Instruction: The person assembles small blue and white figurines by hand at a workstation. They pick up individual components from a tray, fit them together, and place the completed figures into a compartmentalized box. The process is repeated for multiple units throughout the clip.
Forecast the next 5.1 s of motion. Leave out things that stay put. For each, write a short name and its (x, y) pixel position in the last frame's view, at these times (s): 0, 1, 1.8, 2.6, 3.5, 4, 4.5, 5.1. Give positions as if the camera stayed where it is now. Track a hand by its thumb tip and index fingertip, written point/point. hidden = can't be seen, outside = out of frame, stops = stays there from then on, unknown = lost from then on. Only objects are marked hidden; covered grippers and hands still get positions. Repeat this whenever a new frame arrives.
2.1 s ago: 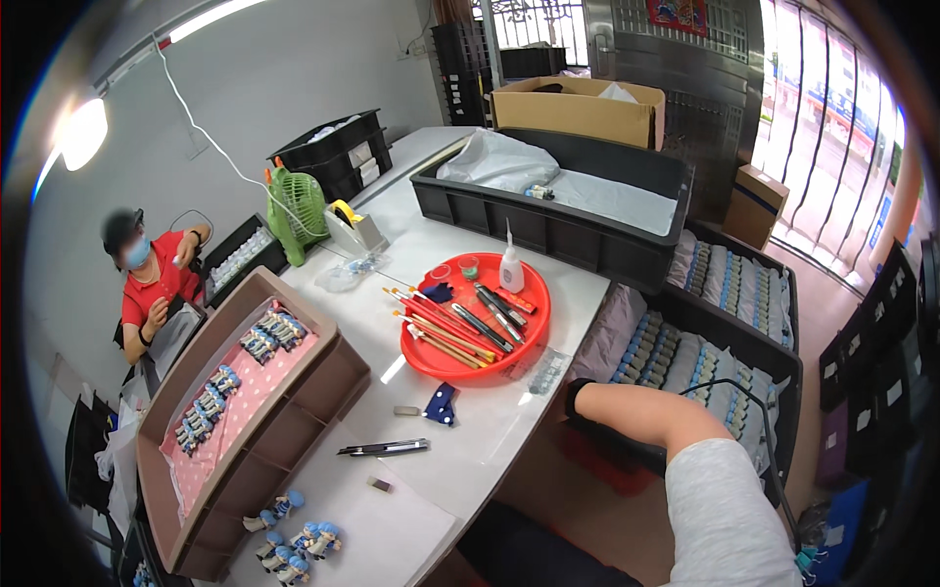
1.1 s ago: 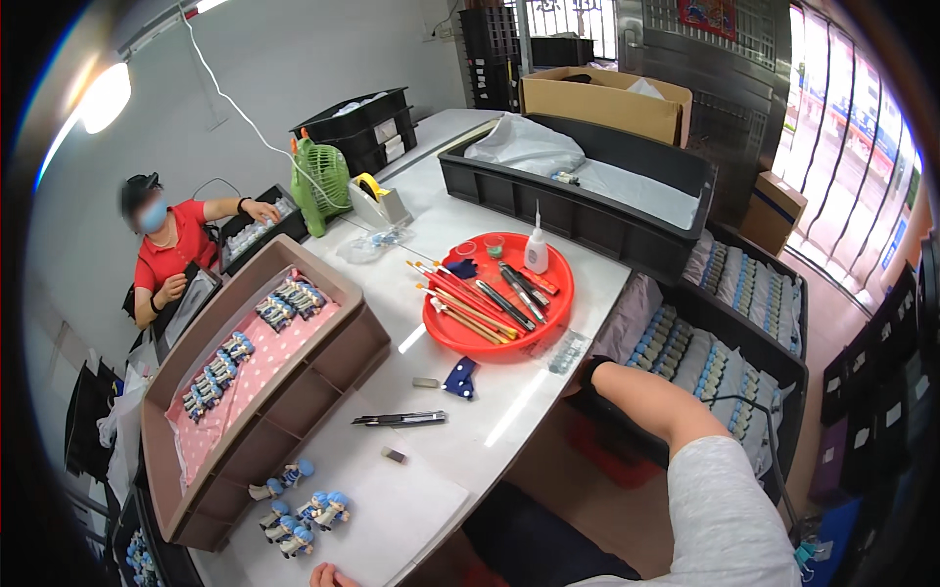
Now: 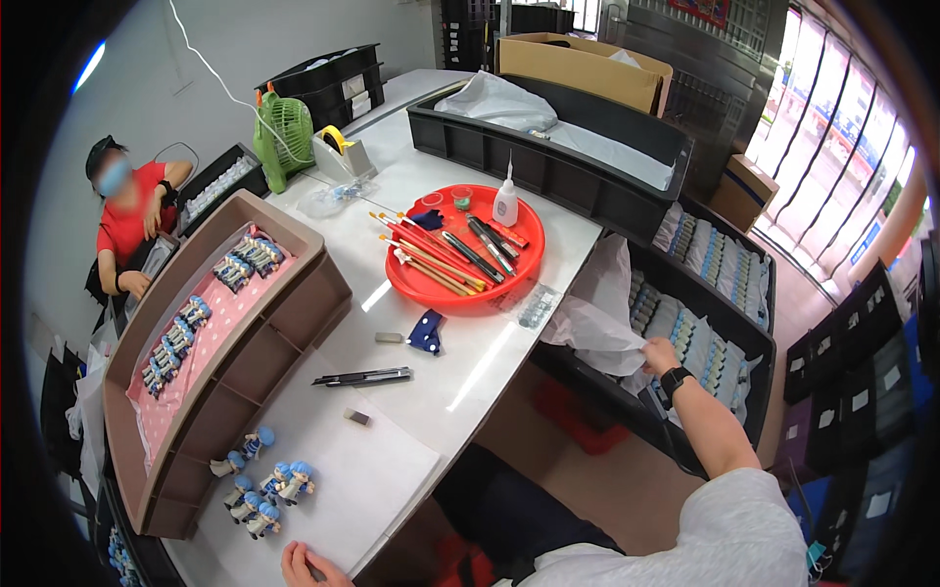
white foam sheet: (599, 311) (646, 323) (675, 335) (678, 353) (677, 348) (657, 336) (659, 339) (649, 325)
right hand: (641, 347)/(638, 347) (708, 342)/(704, 339) (709, 401)/(732, 403) (734, 441)/(735, 440) (654, 270)/(654, 273) (657, 266)/(649, 275) (652, 273)/(651, 287) (637, 331)/(621, 360)

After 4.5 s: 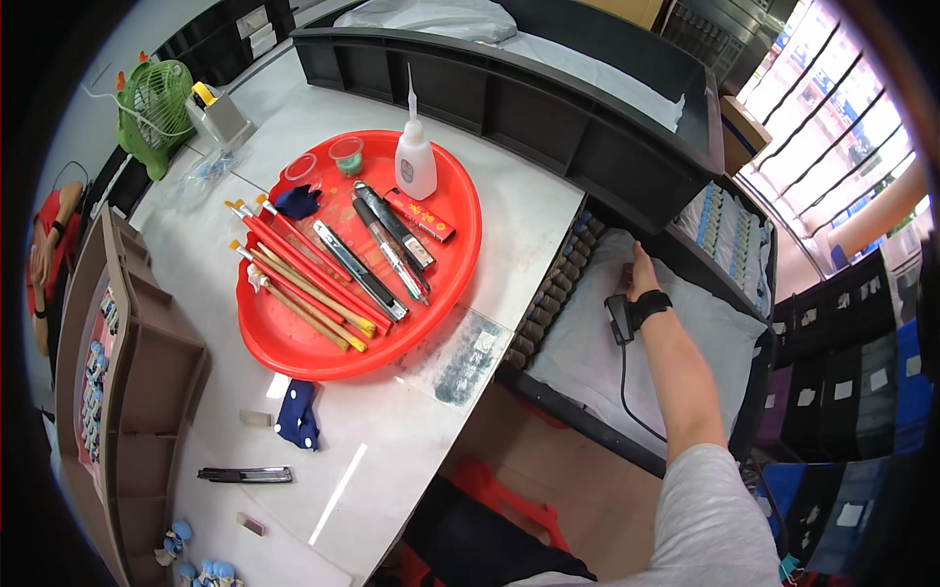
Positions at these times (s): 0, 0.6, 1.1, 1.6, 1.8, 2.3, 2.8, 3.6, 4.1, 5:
right hand: (636, 237)/(630, 250) (615, 322)/(593, 353) (598, 337)/(584, 355) (586, 336)/(581, 354) (581, 328)/(578, 352) (606, 308)/(598, 325) (609, 296)/(595, 319) (626, 269)/(607, 296) (646, 254)/(627, 262) (654, 239)/(636, 240)

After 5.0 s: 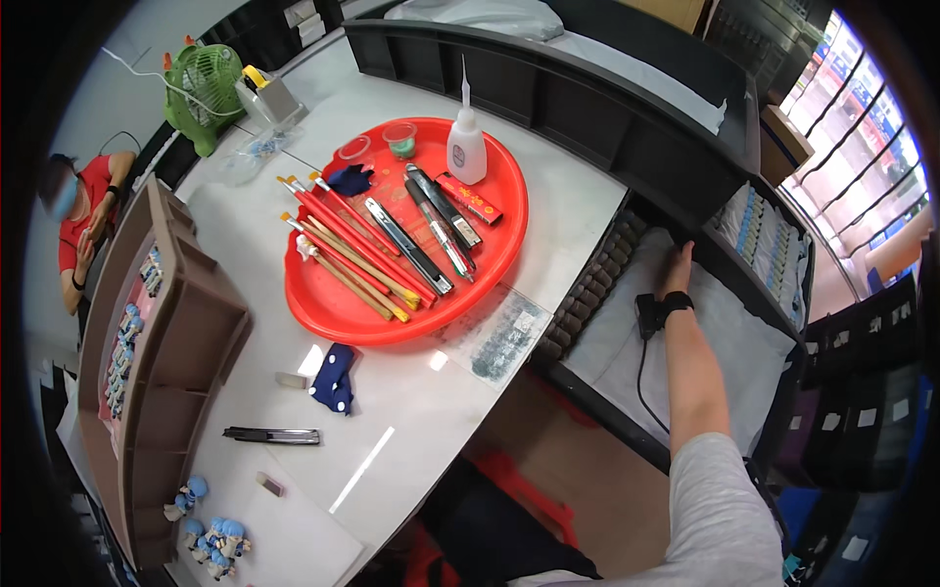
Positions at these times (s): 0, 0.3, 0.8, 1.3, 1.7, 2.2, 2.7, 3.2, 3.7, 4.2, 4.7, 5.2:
blue and white figurine: (232, 540) (232, 540) (232, 540) (232, 540) (232, 540) (232, 540) (232, 540) (232, 540) (243, 565) outside (260, 585) outside
right hand: (688, 241)/(671, 242) (676, 245)/(673, 236) (467, 518)/(469, 468) (462, 571)/(417, 526) (458, 554)/(434, 544) (480, 565)/(452, 545) outside (248, 564)/(221, 549) (247, 573)/(224, 547) outside/(258, 578) outside/(251, 568) outside/(256, 572)

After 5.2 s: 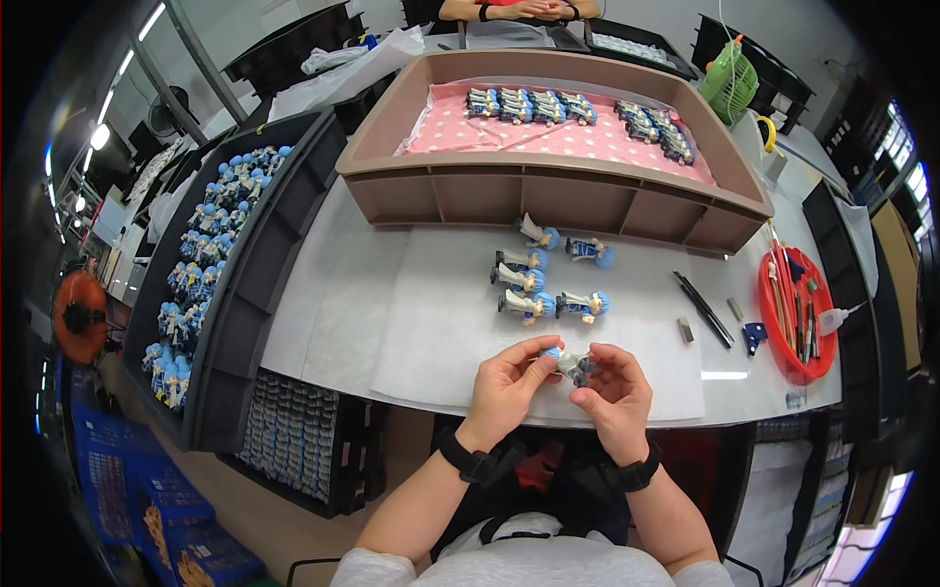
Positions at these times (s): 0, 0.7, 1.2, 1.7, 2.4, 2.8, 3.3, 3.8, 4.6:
blue and white figurine: (567, 365) (565, 362) (552, 359) (776, 409) (731, 479) (726, 479) hidden hidden hidden
blue and white figurine: (582, 304) (582, 304) (582, 304) (582, 304) (582, 304) (582, 304) (582, 304) (582, 304) (626, 303)
left hand: (551, 359)/(558, 337) (548, 356)/(556, 335) (529, 365)/(531, 338) (496, 341)/(504, 323) (499, 344)/(506, 330) (497, 342)/(505, 331) (509, 350)/(514, 336) (541, 367)/(551, 354) (551, 385)/(563, 370)
right hand: (571, 396)/(593, 349) (569, 398)/(589, 354) (555, 384)/(567, 354) (768, 426)/(772, 413) (726, 490)/(727, 489) (722, 491)/(724, 490) (730, 493)/(728, 492) (776, 406)/(781, 391) (614, 321)/(628, 274)

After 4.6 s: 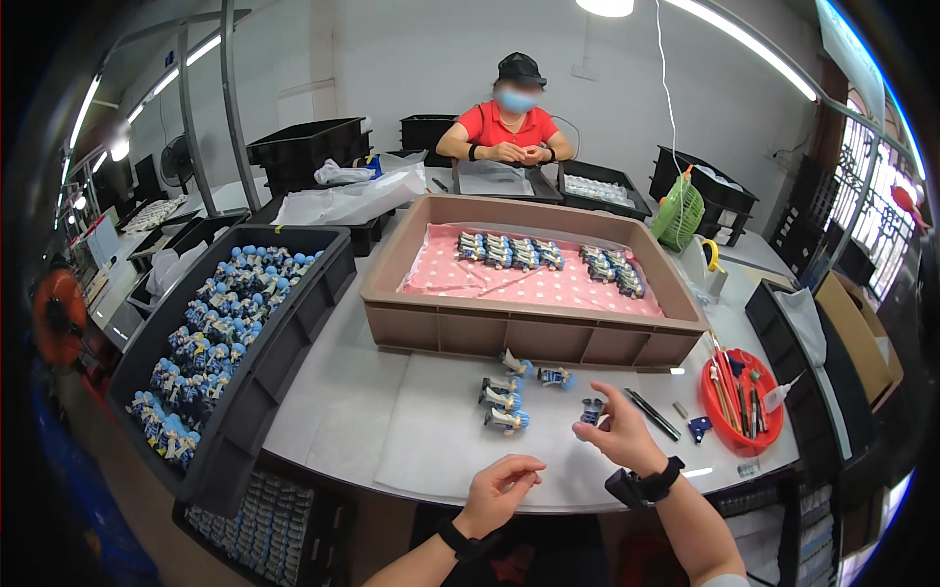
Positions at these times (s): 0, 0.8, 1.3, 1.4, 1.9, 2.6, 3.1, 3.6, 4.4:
blue and white figurine: (592, 414) (605, 454) (607, 456) (608, 456) (608, 456) (566, 464) (524, 452) (532, 455) (536, 455)
left hand: (534, 479)/(543, 467) outside outside outside outside/(427, 586) (537, 467)/(541, 445) (505, 439)/(517, 428) (510, 438)/(523, 430) (520, 458)/(522, 431)
right hand: (583, 428)/(594, 392) (591, 465)/(605, 441) (595, 464)/(608, 442) (596, 464)/(608, 441) (595, 464)/(609, 442) (569, 468)/(582, 453) (539, 474)/(541, 452) (544, 474)/(548, 446) (548, 477)/(557, 449)

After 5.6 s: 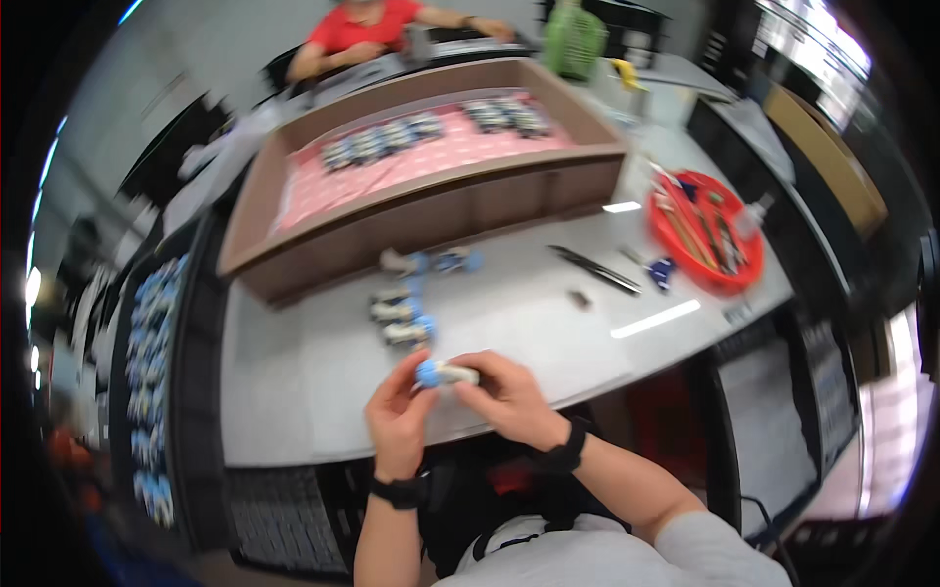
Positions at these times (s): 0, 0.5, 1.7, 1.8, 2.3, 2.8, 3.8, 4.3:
blue and white figurine: (445, 374) (751, 363) hidden hidden hidden hidden hidden hidden
blue and white figurine: (458, 261) (458, 261) (458, 261) (458, 261) (456, 263) (447, 366) (439, 379) (441, 379)
left hand: (433, 392)/(421, 356) (393, 382)/(394, 362) (436, 386)/(438, 368) (440, 386)/(442, 368) (452, 386)/(456, 371) (417, 376)/(425, 349) (410, 371)/(423, 350) (422, 376)/(421, 349)
right hand: (459, 388)/(456, 366) (749, 374)/(752, 367) (736, 328)/(736, 319) (711, 309)/(710, 294) (467, 273)/(448, 248) (455, 376)/(455, 358) (462, 401)/(454, 360) (463, 401)/(460, 353)

